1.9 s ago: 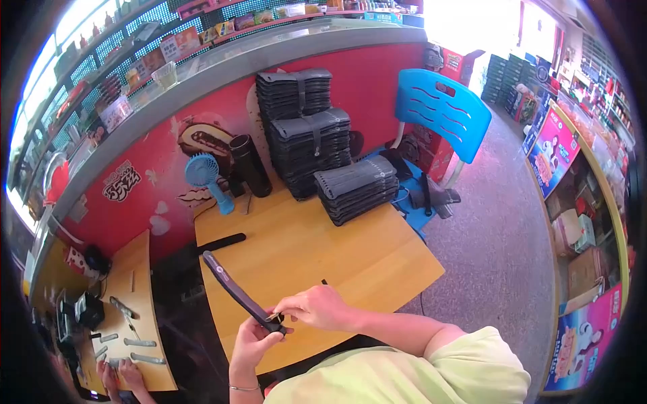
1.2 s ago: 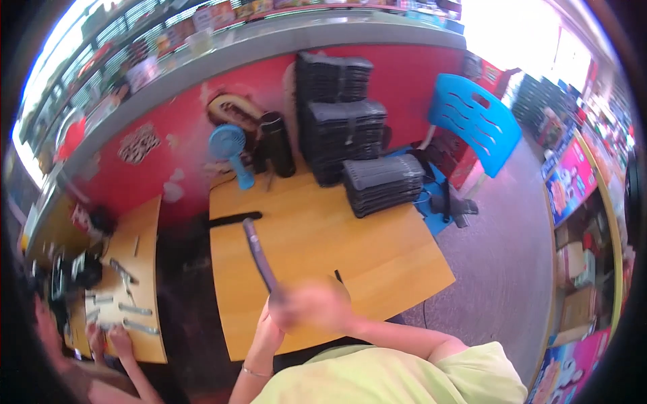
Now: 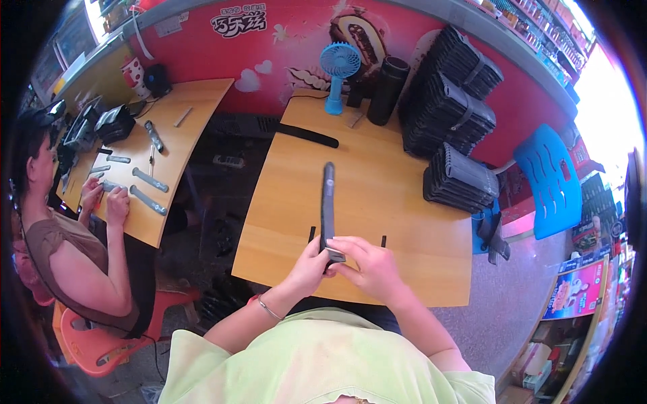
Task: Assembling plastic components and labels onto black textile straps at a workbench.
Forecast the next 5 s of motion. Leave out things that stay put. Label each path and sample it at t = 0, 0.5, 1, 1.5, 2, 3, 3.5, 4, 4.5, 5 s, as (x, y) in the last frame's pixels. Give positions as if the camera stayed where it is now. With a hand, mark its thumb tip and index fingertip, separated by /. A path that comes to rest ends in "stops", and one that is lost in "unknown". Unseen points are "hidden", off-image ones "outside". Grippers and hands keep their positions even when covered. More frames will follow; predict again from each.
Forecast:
bundle of black straps with logo: (328, 214) (339, 250) (266, 228) (319, 221) (320, 218) (269, 215) (259, 221) (257, 232) (263, 216) (267, 259)
black strap with logo: (382, 221) (392, 214) (409, 178) (401, 199) (409, 199) stops
thin wooden pick: (336, 252) (431, 185) hidden hidden hidden (335, 250) (336, 252) hidden hidden hidden
left hand: (336, 241)/(340, 239) (323, 273)/(324, 279) (256, 247)/(272, 260) (308, 243)/(324, 252) (319, 248)/(337, 238) (323, 238)/(317, 219) (323, 242)/(313, 221) (326, 243)/(314, 224) (323, 239)/(313, 219) (328, 237)/(316, 223)
right hand: (341, 253)/(339, 242) (421, 188)/(420, 186) (429, 182)/(428, 172) (410, 228)/(414, 211) (409, 221)/(411, 205) (348, 255)/(340, 232) (344, 260)/(337, 232) (351, 260)/(337, 237) (349, 257)/(337, 235) (339, 250)/(332, 226)

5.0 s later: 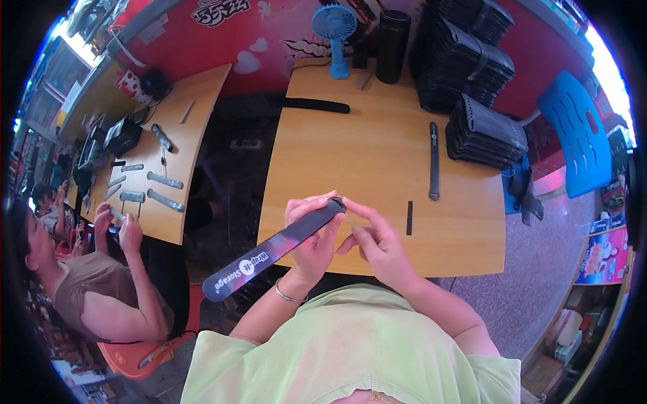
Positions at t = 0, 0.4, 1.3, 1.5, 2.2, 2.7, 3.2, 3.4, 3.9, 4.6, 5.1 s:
bundle of black straps with logo: (281, 244) (276, 234) (296, 171) (300, 172) (300, 172) (355, 192) (274, 243) (256, 207) (294, 195) (297, 194) (284, 190)
black strap with logo: hidden hidden hidden hidden hidden (356, 218) (416, 125) (404, 144) (408, 148) (420, 149) (419, 156)
thin wooden pick: hidden (354, 217) (357, 217) (358, 217) (384, 209) (368, 191) (461, 104) hidden hidden hidden (353, 228)
left hand: (345, 212)/(330, 199) (347, 211)/(331, 196) (354, 213)/(334, 170) (353, 219)/(337, 173) (329, 215)/(334, 200) (343, 231)/(349, 240) (266, 267)/(273, 275) (260, 232)/(275, 234) (306, 222)/(322, 205) (324, 233)/(328, 201) (334, 217)/(333, 189)
right hand: (359, 225)/(349, 199) (360, 219)/(351, 198) (366, 212)/(358, 202) (370, 211)/(361, 205) (395, 222)/(391, 201) (365, 201)/(363, 199) (468, 101)/(468, 98) (422, 161)/(423, 155) (418, 176)/(422, 167) (421, 185)/(421, 174) (364, 234)/(355, 206)

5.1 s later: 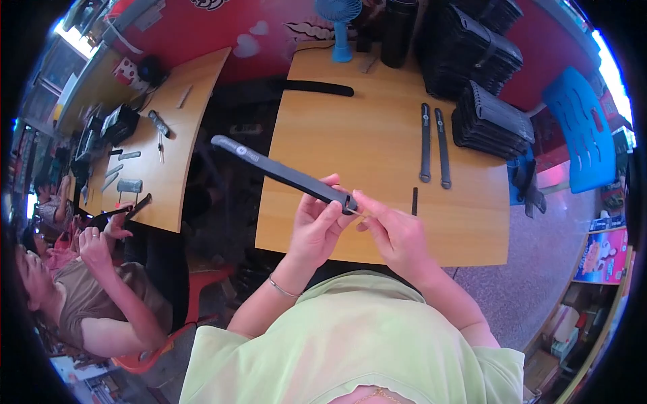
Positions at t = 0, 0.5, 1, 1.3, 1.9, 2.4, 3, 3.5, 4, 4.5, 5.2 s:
bundle of black straps with logo: (286, 175) (267, 191) (262, 208) (267, 233) (264, 217) (262, 182) (276, 164) (287, 144) (294, 143) (313, 136) (319, 141)
thin wooden pick: (358, 214) (351, 212) (345, 209) (343, 207) hidden hidden hidden hidden hidden (358, 199) (377, 212)
left hand: (338, 202)/(338, 173) (337, 205)/(326, 180) (338, 199)/(324, 182) (334, 195)/(320, 182) (339, 193)/(321, 178) (336, 191)/(325, 175) (345, 180)/(327, 146) (354, 188)/(340, 154) (354, 191)/(339, 154) (352, 198)/(341, 152) (352, 206)/(354, 172)
right hand: (369, 220)/(360, 192) (368, 220)/(355, 195) (353, 217)/(350, 182) (348, 216)/(344, 182) (351, 209)/(344, 180) (362, 195)/(354, 171) (359, 185)/(353, 171) (361, 188)/(356, 179) (361, 195)/(352, 179) (373, 196)/(358, 181) (375, 219)/(377, 197)

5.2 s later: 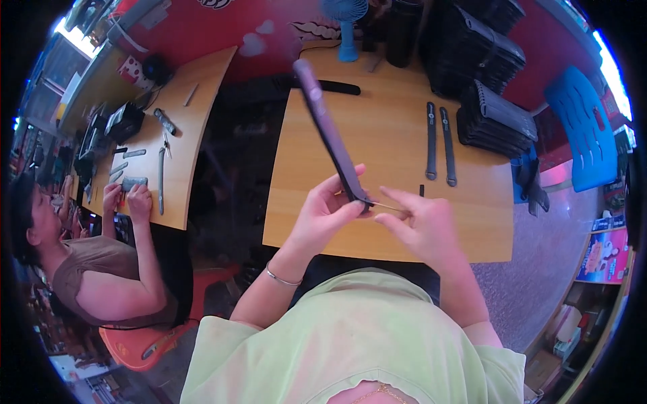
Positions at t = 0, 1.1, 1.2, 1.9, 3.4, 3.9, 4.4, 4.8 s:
bundle of black straps with logo: (330, 136) (366, 169) (363, 183) (267, 205) (282, 180) (278, 194) (275, 194) (278, 175)
black strap with logo: hidden (365, 201) (367, 197) (412, 106) (407, 124) stops
thin wooden pick: (387, 207) (374, 189) hidden hidden (361, 212) (363, 211) (360, 207) (353, 204)
left hand: (363, 201)/(364, 167) (352, 208)/(365, 196) (345, 223)/(359, 212) (263, 228)/(280, 223) (342, 198)/(334, 172) (349, 202)/(336, 177) (348, 199)/(336, 172) (345, 192)/(333, 165)
right hand: (385, 213)/(387, 193) (376, 195)/(373, 193) (382, 175)/(380, 178) (432, 119)/(434, 117) (371, 219)/(367, 189) (373, 216)/(370, 186) (370, 209)/(364, 182) (362, 200)/(360, 183)

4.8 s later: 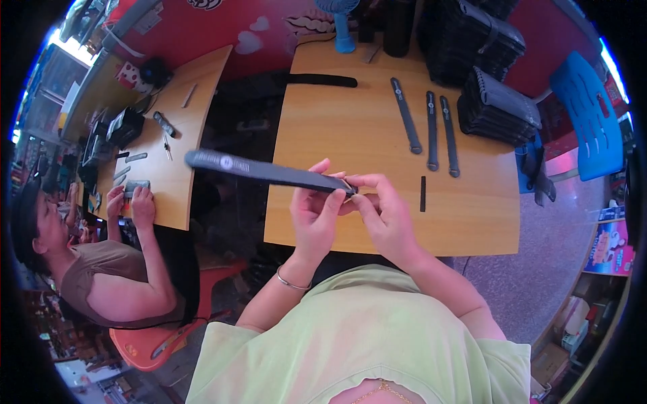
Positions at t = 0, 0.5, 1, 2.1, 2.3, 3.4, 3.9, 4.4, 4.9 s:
bundle of black straps with logo: (273, 174) (288, 142) (327, 121) (332, 155) (325, 166) (301, 225) (260, 196) (277, 192) (286, 180)
black strap with logo: hidden hidden hidden hidden hidden (376, 136) (380, 129) (374, 136) (378, 120)
thin wooden pick: (350, 200) hidden hidden (388, 198) (382, 197) (438, 60) (418, 107) (403, 140) (382, 158)
left hand: (342, 188)/(329, 161) (348, 186)/(334, 165) (347, 194)/(349, 166) (358, 216)/(358, 189) (356, 231)/(358, 202) (289, 255)/(296, 254) (259, 208)/(277, 202) (278, 201)/(293, 182) (291, 201)/(305, 180)
right hand: (360, 196)/(356, 178) (356, 193)/(350, 181) (365, 188)/(353, 181) (369, 209)/(366, 201) (369, 210)/(367, 209) (422, 72)/(419, 76) (404, 144)/(404, 139) (408, 148)/(411, 138) (384, 149)/(386, 133)

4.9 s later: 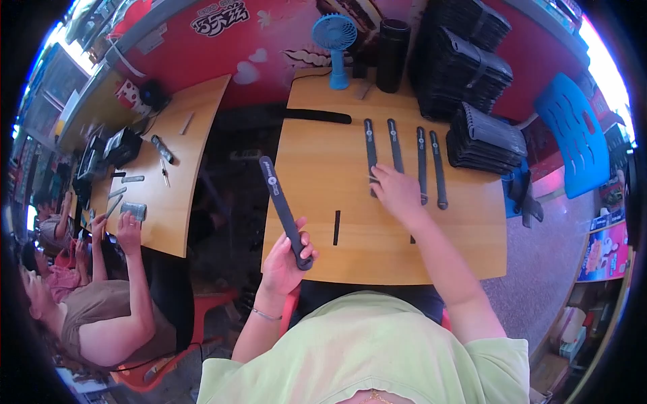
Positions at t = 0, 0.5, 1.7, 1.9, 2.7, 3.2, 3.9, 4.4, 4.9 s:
bundle of black straps with logo: (284, 213) (296, 199) (266, 194) (274, 188) (273, 204) (263, 242) (252, 244) (268, 193) (288, 167)
thin wooden pick: (374, 192) (347, 216) (340, 213) (338, 212) (349, 236) (338, 235) (330, 230) hidden hidden
left hand: (289, 234)/(302, 214) (309, 221)/(319, 198) (297, 218)/(295, 194) (309, 212)/(308, 189) (334, 225)/(324, 205) (333, 228)/(317, 214) (325, 225)/(310, 213) (327, 218)/(310, 197) (341, 222)/(328, 190)
right hand: (377, 183)/(378, 168) (357, 213)/(354, 202) (339, 153)/(330, 147) (349, 213)/(336, 194) (362, 240)/(360, 208) (348, 241)/(343, 216) (339, 232)/(331, 216) (344, 226)/(335, 211) (353, 227)/(340, 215)

